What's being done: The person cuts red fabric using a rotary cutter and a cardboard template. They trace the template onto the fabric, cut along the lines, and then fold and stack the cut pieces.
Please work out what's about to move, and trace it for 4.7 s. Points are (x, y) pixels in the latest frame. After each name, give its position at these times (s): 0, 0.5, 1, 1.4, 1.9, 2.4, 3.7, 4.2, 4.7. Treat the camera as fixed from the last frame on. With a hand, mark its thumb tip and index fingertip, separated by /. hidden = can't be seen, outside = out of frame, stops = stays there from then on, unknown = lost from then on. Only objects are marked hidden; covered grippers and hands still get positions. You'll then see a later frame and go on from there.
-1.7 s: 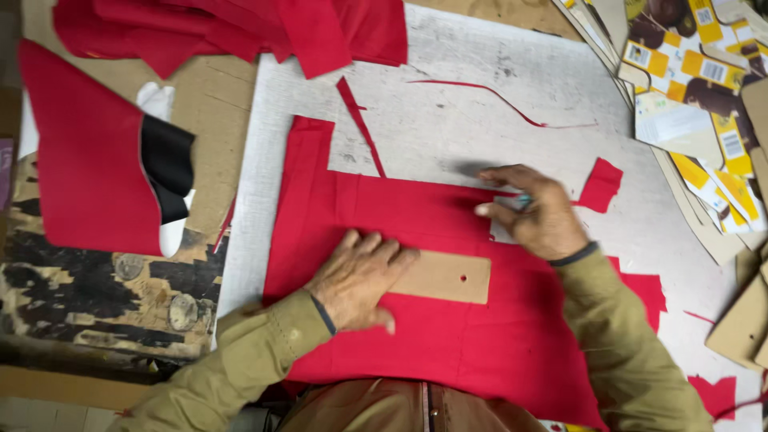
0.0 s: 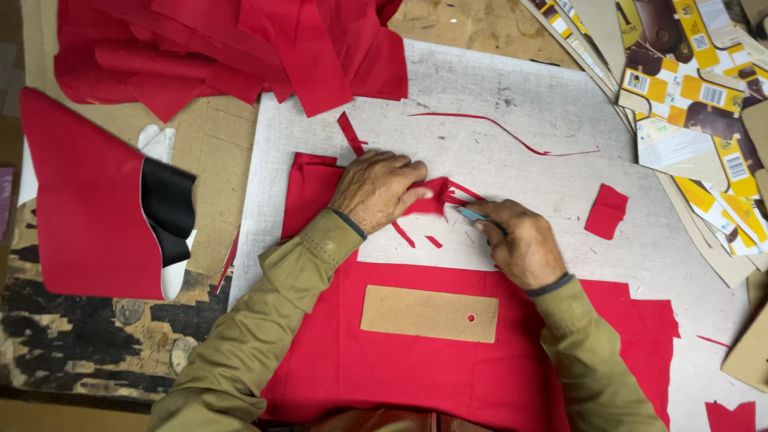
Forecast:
rectangular cardboard template with hole: (430, 314) (418, 302) (312, 270) (312, 243) (311, 232) (308, 229) (308, 256) stops
light blue cutting knife: (473, 215) (456, 319) (344, 287) (347, 301) (343, 291) (342, 291) (373, 293) (362, 283) hidden
rectangular red fabric cutout: (426, 197) (303, 57) (273, 75) stops
left hand: (432, 189)/(419, 173) (268, 29)/(232, 37) (285, 297)/(271, 260) (300, 315)/(288, 280) (286, 307)/(282, 269) (286, 305)/(283, 265) (309, 313)/(281, 267) (309, 319)/(282, 274) (287, 295)/(288, 262)
right hand: (476, 228)/(471, 205) (432, 334)/(439, 289) (321, 292)/(332, 249) (332, 313)/(324, 265) (333, 298)/(319, 255) (330, 299)/(317, 256) (371, 300)/(357, 277) (367, 291)/(354, 273) (337, 333)/(322, 321)

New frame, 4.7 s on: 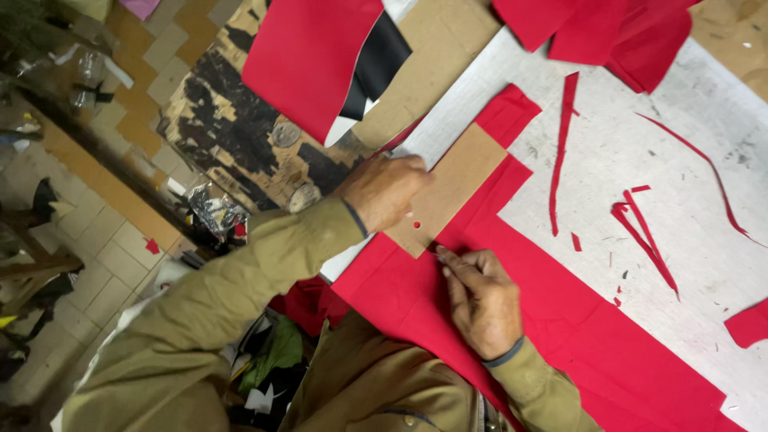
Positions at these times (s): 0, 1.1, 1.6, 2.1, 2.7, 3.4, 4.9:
rectangular cardboard template with hole: (446, 190) (449, 195) (455, 196) (460, 179) (446, 185) (468, 180) (450, 243)
light blue cutting knife: hidden (501, 247) hidden hidden hidden (442, 170) (481, 129)
left hand: (409, 208)/(429, 180) (431, 195)/(453, 169) (428, 193)/(450, 166) (419, 215)/(446, 169) (425, 262)/(431, 238) (425, 269)/(430, 249) (447, 262)/(400, 199)
right hand: (446, 267)/(440, 249) (440, 279)/(423, 261) (564, 122)/(550, 108) (487, 130)/(483, 118) (488, 209)/(469, 203) (404, 237)/(394, 227) (449, 171)/(478, 134)

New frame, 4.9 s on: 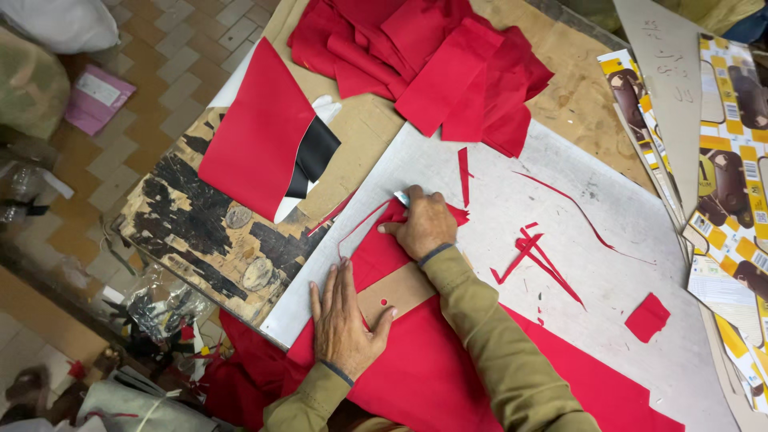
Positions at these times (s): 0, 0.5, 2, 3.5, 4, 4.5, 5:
rectangular cardboard template with hole: (394, 294) (408, 285) (415, 287) (450, 324) outside outside outside
light blue cutting knife: (403, 198) (476, 202) (526, 7) outside outside outside outside
large red fabric sheet: (456, 366) (456, 366) (456, 366) (456, 366) (470, 367) (483, 368) (493, 411)
rectangular red fabric cutout: (382, 244) (423, 210) (447, 32) (491, 70) stops
left hand: (393, 311)/(344, 261) (393, 308)/(345, 261) (361, 276)/(351, 252) (409, 341)/(400, 323) unknown
right hand: (384, 234)/(402, 202) (453, 208)/(449, 196) (481, 21)/(523, 1) (552, 431)/(558, 396) outside outside outside

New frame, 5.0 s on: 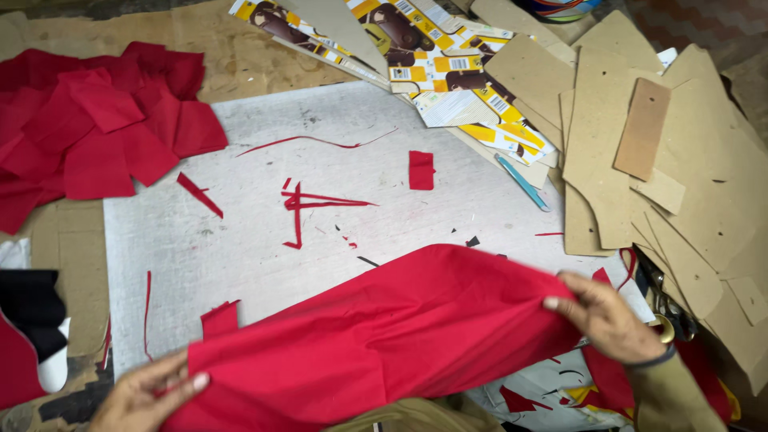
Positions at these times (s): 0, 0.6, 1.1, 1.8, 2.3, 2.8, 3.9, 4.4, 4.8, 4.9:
large red fabric sheet: (378, 336) (354, 181) (358, 201) (281, 249) (257, 126) (341, 250) (501, 310) outside hidden hidden
left hand: (203, 370)/(205, 339) (222, 241)/(164, 227) (156, 227)/(115, 182) (46, 291)/(53, 257) outside (136, 315)/(118, 305) (531, 410)/(544, 319) (453, 323)/(447, 273) (406, 291)/(424, 275) (408, 286)/(415, 270)
right hand: (549, 300)/(537, 283) (489, 167)/(499, 139) (506, 168)/(494, 116) (408, 284)/(364, 191) (532, 124)/(499, 96) (437, 337)/(430, 297) outside outside (608, 357)/(637, 338) (583, 310)/(594, 283)

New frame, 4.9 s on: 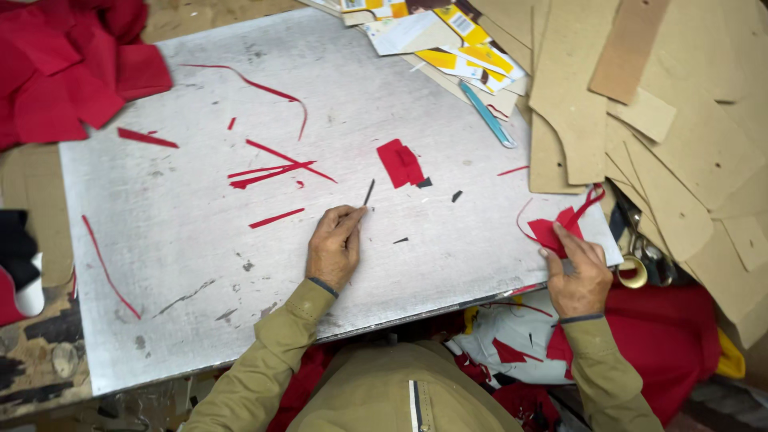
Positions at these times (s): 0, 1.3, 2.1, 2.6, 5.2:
bunch of thin red trimmings: (278, 169) (363, 348) hidden hidden hidden
tapered red fabric sliver: (146, 138) (146, 138) (167, 143) hidden hidden
left hand: (357, 226)/(364, 209) (310, 355)/(326, 344) (157, 138)/(151, 130) (307, 312)/(308, 310) (443, 355)/(482, 293)
right hand: (544, 250)/(558, 221) (407, 348)/(387, 358) (362, 232)/(359, 184) (445, 281)/(467, 221) outside/(482, 420)

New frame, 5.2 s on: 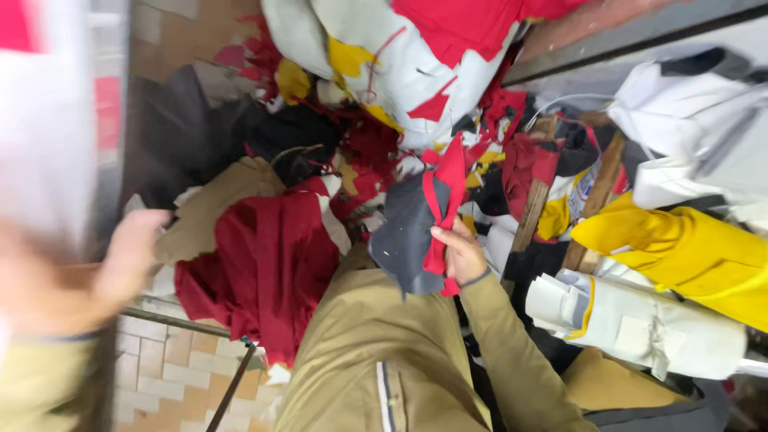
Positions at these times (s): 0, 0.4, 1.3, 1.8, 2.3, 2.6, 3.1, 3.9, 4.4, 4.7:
black fabric piece: (406, 234) (190, 289) (136, 319) (130, 329) (108, 335) stops
long curved red fabric offcut: (446, 198) outside outside outside outside outside outside outside outside outside
left hand: (221, 254)/(78, 158) (4, 422)/outside outside outside outside outside outside outside outside outside
right hand: (432, 229)/(426, 201) outside outside outside unknown

